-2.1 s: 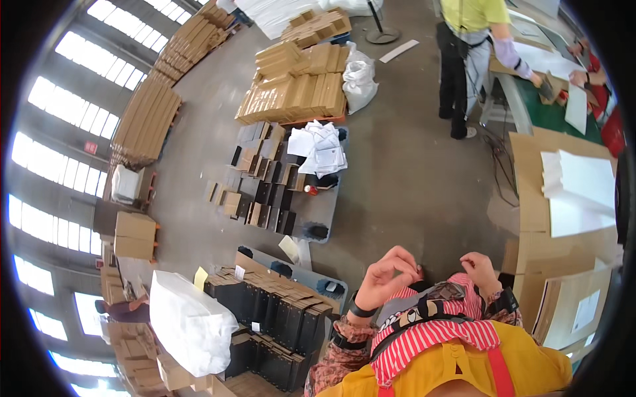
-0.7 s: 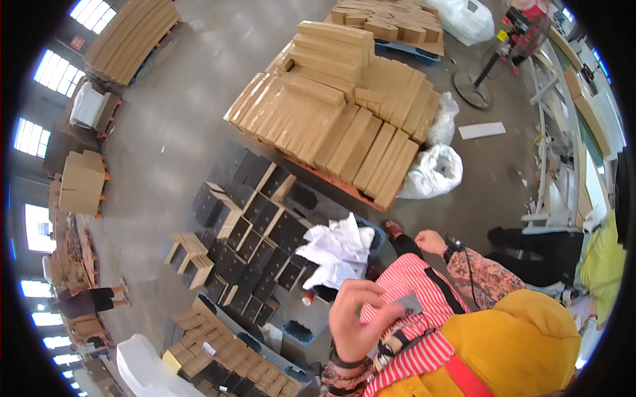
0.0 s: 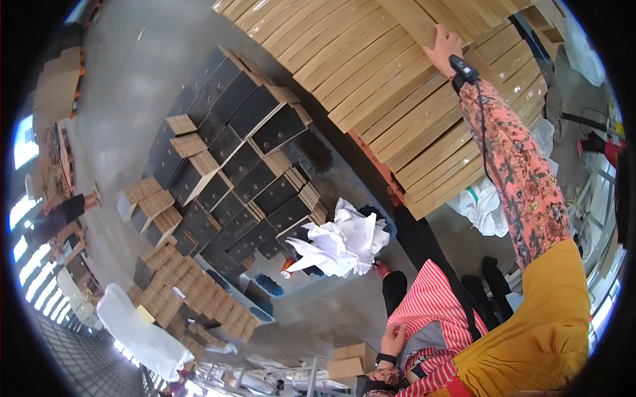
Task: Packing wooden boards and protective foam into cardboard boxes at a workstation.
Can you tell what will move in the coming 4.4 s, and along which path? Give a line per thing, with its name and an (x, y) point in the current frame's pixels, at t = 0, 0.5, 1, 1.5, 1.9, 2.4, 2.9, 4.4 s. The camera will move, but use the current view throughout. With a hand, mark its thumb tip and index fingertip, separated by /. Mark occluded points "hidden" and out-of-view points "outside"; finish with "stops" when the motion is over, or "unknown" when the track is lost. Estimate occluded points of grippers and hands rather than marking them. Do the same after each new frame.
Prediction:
long narrow cardboard box: (417, 22) (284, 275) (314, 377) (318, 356) (320, 353) (326, 351) (325, 351) (238, 394)
short black boards: hidden hidden (248, 199) (244, 221) (234, 251) (237, 255) (234, 257) (282, 361)
left hand: (402, 325)/(400, 324) (384, 299)/(388, 294) (362, 334)/(366, 329) (355, 348)/(365, 335) (352, 351)/(362, 335) (351, 351)/(361, 334) (346, 353)/(357, 335) (321, 345)/(324, 331)
right hand: (425, 46)/(435, 25) (401, 221)/(400, 195) (368, 352)/(380, 335) (259, 214)/(257, 199) (247, 245)/(235, 223) (252, 244)/(238, 239) (251, 249)/(235, 244) (312, 367)/(297, 343)

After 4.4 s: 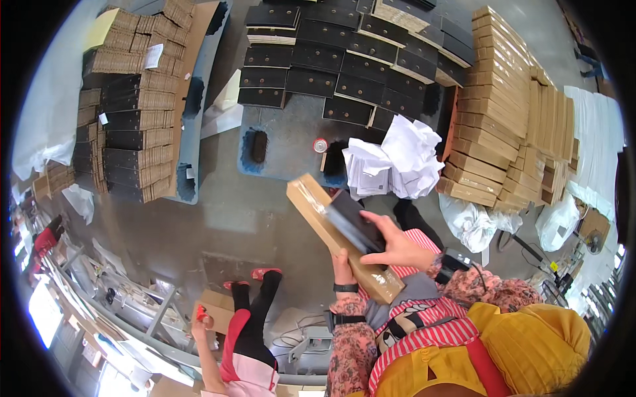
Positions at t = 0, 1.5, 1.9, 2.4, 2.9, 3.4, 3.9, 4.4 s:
long narrow cardboard box: (338, 238) (330, 285) (334, 284) (337, 279) (327, 303) (242, 353) (211, 353) (138, 325)
short black boards: (356, 222) (323, 293) (325, 292) (329, 293) (314, 333) (245, 392) (204, 385) (124, 353)
white instruction sheet: hidden (368, 169) (370, 172) (371, 193) (331, 325) (258, 343) (185, 371) (105, 322)
left hand: (342, 248)/(340, 234) (316, 305)/(323, 295) (320, 302)/(328, 293) (325, 299)/(333, 287) (306, 326)/(312, 299) (247, 372)/(239, 346) (215, 370)/(201, 350) (145, 344)/(130, 318)
right hand: (365, 263)/(365, 213) (360, 177)/(382, 166) (368, 174)/(383, 165) (387, 199)/(389, 198) (352, 328)/(350, 324) outside (194, 379)/(199, 370) (128, 343)/(123, 339)

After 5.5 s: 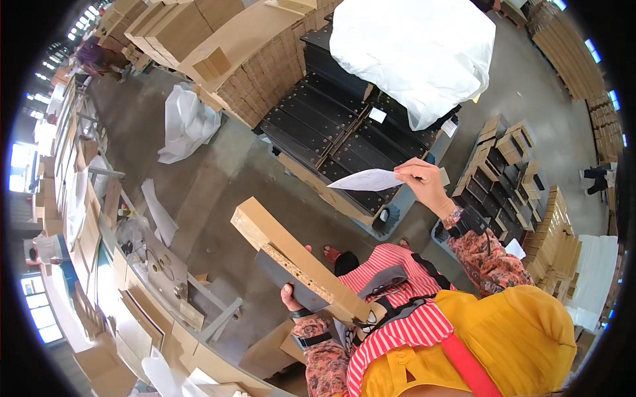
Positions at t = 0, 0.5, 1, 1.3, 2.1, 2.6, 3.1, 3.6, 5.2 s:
long narrow cardboard box: (303, 260) (279, 222) (257, 151) (266, 167) (272, 139) (272, 89) (286, 83) (283, 83) (159, 314)
short black boards: (292, 279) (274, 237) hidden hidden hidden hidden hidden hidden hidden
white instruction sheet: (368, 181) (325, 150) (277, 191) (276, 215) (275, 186) (287, 119) (301, 117) (291, 121) (181, 312)
long black drilled boards: (323, 102) (323, 102) (323, 102) (339, 95) (323, 98) (265, 89) (286, 142) (277, 147) (196, 329)
left hand: (287, 286)/(292, 252) (269, 239)/(275, 230) (266, 198)/(282, 199) (263, 212)/(278, 218) (249, 179)/(266, 188) (250, 132)/(279, 131) (258, 134)/(285, 133) (260, 145)/(276, 131) (212, 347)/(209, 327)
right hand: (400, 176)/(401, 173) (359, 147)/(358, 144) (317, 134)/(320, 140) (361, 124)/(373, 107) (336, 124)/(342, 104) (286, 123)/(285, 91) (441, 67)/(442, 65) (448, 68)/(448, 70) (328, 68)/(325, 63)

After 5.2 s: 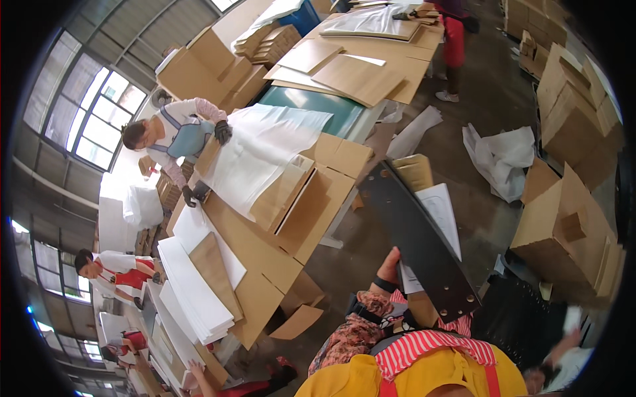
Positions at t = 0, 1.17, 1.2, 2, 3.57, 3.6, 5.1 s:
long narrow cardboard box: (417, 179) (320, 282) (317, 282) (266, 303) (248, 297) (246, 296) (233, 297)
short black boards: hidden (321, 301) (321, 300) (308, 322) (310, 294) (311, 290) (202, 227)
white instruction sheet: (437, 223) (253, 254) (252, 254) (241, 293) (228, 265) (228, 265) (210, 246)
long black drilled boards: (419, 240) (244, 264) (243, 263) (215, 270) (192, 221) stops
small white foam block: (572, 320) (250, 199) stops
left hand: (389, 248)/(410, 244) (266, 289)/(273, 280) (264, 289)/(271, 280) (249, 304)/(254, 300) (244, 298)/(250, 296) (244, 297)/(250, 297) (217, 300)/(221, 291)
right hand: (573, 329)/(576, 324) (257, 258)/(254, 253) (256, 257)/(253, 253) (239, 271)/(248, 264) (236, 279)/(240, 275) (238, 278)/(241, 275) (214, 228)/(212, 224)

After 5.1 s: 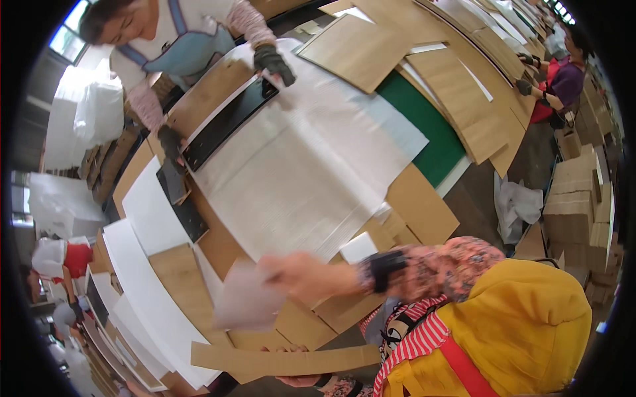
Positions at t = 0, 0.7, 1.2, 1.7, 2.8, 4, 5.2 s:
long narrow cardboard box: (285, 359) (422, 150) (414, 145) (405, 149) stops
white instruction sheet: (248, 296) (381, 143) stops
small white foam block: (359, 248) (359, 248) (343, 264) (419, 173) hidden (370, 204) (370, 204)
left hand: (274, 374)/(261, 350) (422, 149)/(409, 141) (351, 265)/(323, 265) (416, 187)/(401, 162) (217, 333)/(209, 338) (250, 273)/(237, 270) (203, 358)/(215, 357)
right hand: (275, 283)/(269, 274) (430, 160)/(424, 139) (417, 147)/(418, 133) (436, 143)/(435, 133) (371, 165)/(365, 150) (288, 214)/(282, 199) (188, 341)/(188, 334)

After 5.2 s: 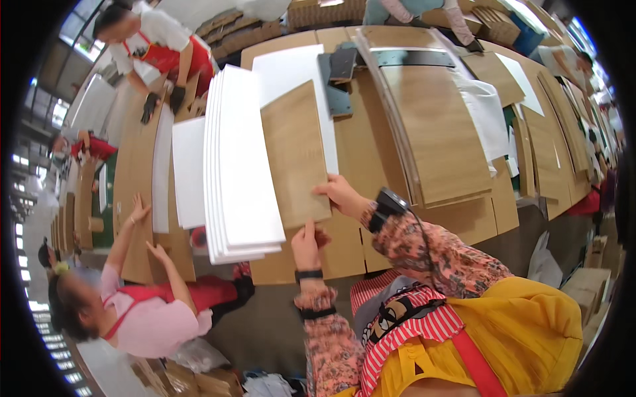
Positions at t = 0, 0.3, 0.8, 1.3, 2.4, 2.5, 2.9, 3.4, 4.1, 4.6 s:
wide wood-grain board: (296, 157) (361, 165) (374, 191) (339, 223) (426, 149) (432, 146) (442, 136) (421, 132) (423, 132) (417, 132)
left hand: (305, 220)/(318, 229) (295, 257)/(318, 265) (316, 228)/(326, 224) (325, 260)/(330, 248) (379, 190)/(384, 200) (387, 184)/(389, 203) (413, 154)/(406, 158) (387, 150)/(380, 147) (378, 163)/(368, 161) (379, 194)/(366, 188)
right hand: (314, 186)/(311, 182) (383, 205)/(375, 196) (451, 253)/(432, 253) (439, 211)/(434, 204) (463, 163)/(458, 152) (482, 152)/(468, 146) (474, 140)/(477, 131) (451, 126)/(456, 117) (463, 135)/(461, 126) (462, 176)/(466, 158)

